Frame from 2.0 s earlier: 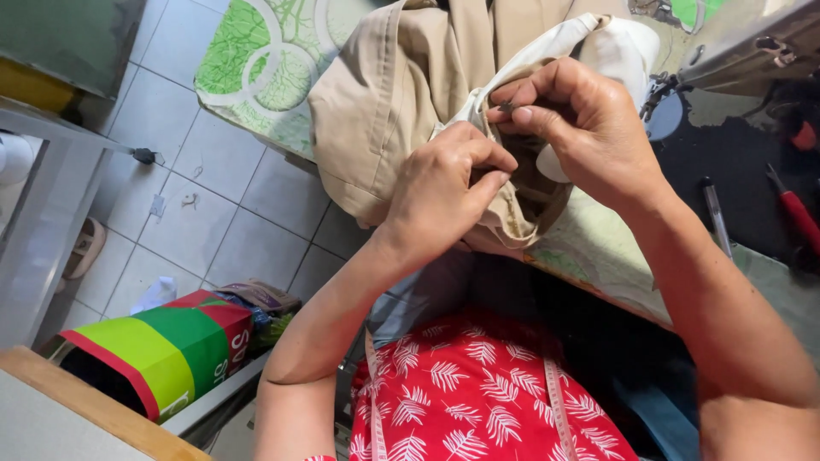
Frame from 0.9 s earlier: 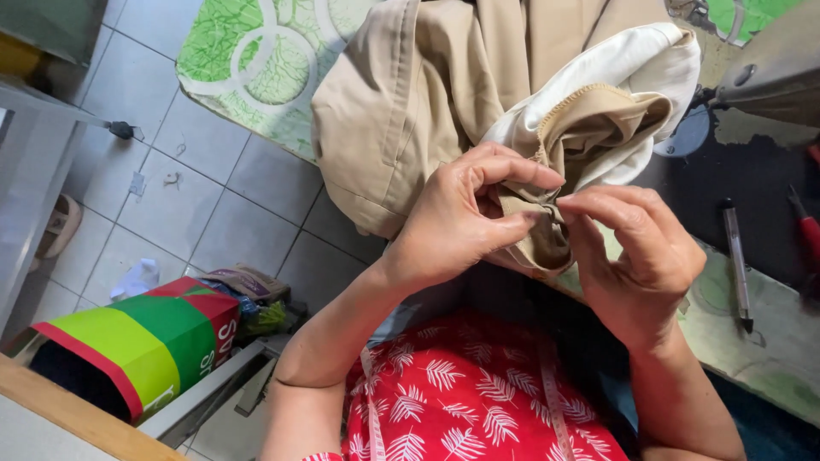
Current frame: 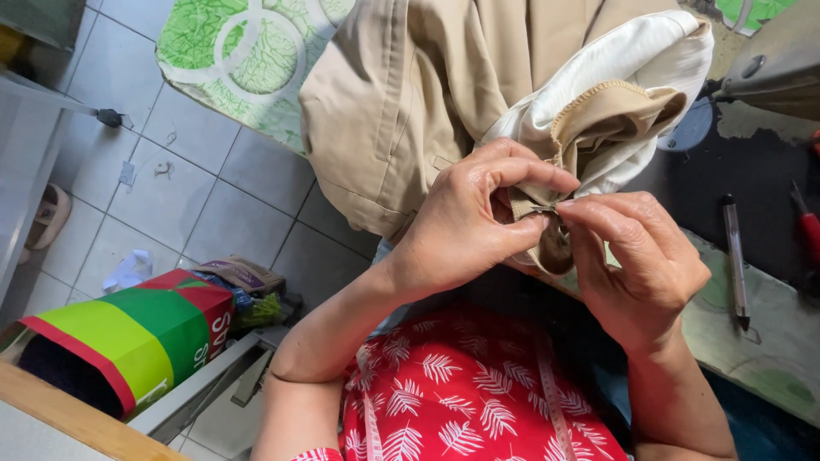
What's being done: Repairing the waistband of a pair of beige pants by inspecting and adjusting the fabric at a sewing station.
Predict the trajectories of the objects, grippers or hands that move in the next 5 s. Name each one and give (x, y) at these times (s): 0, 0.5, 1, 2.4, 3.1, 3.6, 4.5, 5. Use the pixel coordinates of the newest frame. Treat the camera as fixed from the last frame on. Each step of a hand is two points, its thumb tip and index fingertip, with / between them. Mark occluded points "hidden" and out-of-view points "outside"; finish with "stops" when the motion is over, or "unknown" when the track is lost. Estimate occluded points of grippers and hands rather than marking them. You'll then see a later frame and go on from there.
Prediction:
left hand: (542, 219)/(576, 186) (545, 222)/(582, 186) (550, 221)/(584, 182) (544, 227)/(594, 178) (543, 231)/(597, 179) (545, 230)/(597, 176) (542, 231)/(599, 172) (542, 234)/(601, 168)

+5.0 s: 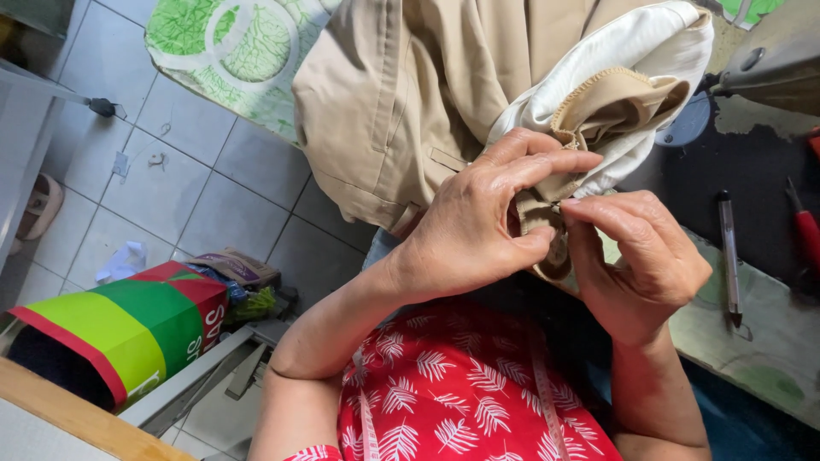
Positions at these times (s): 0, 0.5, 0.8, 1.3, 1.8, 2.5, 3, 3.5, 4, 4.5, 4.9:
small razor blade: (555, 206) (553, 206) (597, 202) (629, 153) (645, 110) (669, 46) (568, 219) (553, 216) (551, 217) (559, 217) (552, 218)
left hand: (536, 227)/(597, 161) (535, 225)/(597, 157) (535, 222)/(552, 150) (504, 221)/(508, 151) (494, 225)/(504, 171) (520, 209)/(549, 191) (535, 223)/(566, 198) (540, 228)/(573, 191) (543, 227)/(575, 193) (545, 233)/(581, 179) (543, 232)/(584, 183)
right hand: (579, 198)/(572, 209) (576, 200)/(569, 208) (621, 195)/(621, 201) (652, 193)/(599, 178) (534, 197)/(551, 188) (631, 115)/(637, 83) (585, 222)/(595, 217) (569, 214)/(568, 221) (570, 214)/(564, 222) (575, 215)/(579, 221) (570, 215)/(567, 223)

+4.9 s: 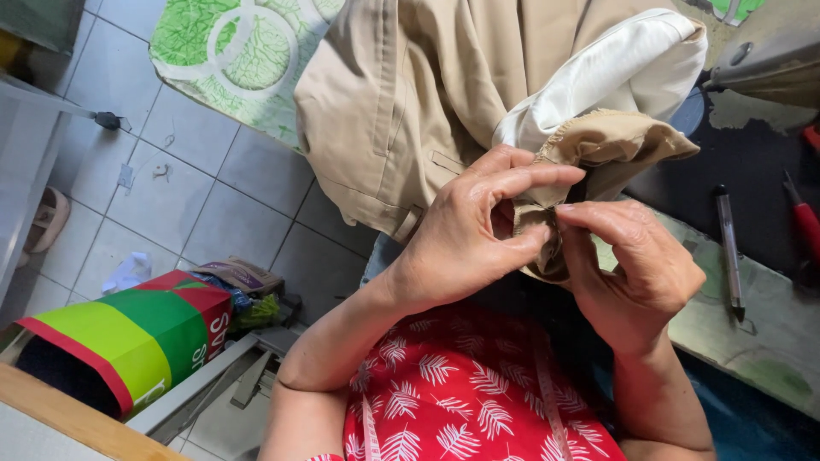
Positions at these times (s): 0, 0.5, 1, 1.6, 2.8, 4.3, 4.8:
small razor blade: (551, 213) (556, 212) (550, 215) (549, 215) (591, 140) hidden (535, 217)
left hand: (542, 227)/(581, 176) (539, 235)/(582, 172) (538, 236)/(584, 176) (537, 240)/(585, 171) (509, 230)/(516, 168) (520, 224)/(544, 205) (522, 232)/(548, 201)
right hand: (569, 209)/(566, 217) (574, 209)/(574, 217) (569, 212)/(564, 221) (567, 212)/(564, 221) (529, 228)/(569, 161) (630, 121)/(631, 100) (555, 212)/(550, 217)

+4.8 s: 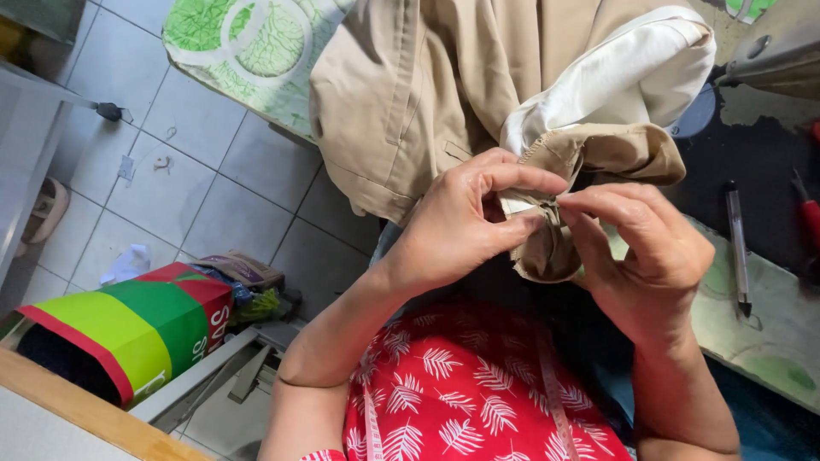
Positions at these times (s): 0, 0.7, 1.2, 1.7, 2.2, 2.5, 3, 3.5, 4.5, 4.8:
left hand: (538, 219)/(564, 188) (538, 221)/(569, 188) (539, 226)/(570, 182) (537, 224)/(573, 181) (539, 223)/(575, 182) (543, 226)/(578, 174) (539, 227)/(579, 177) (536, 232)/(581, 174) (533, 235)/(583, 171) (534, 235)/(581, 166)

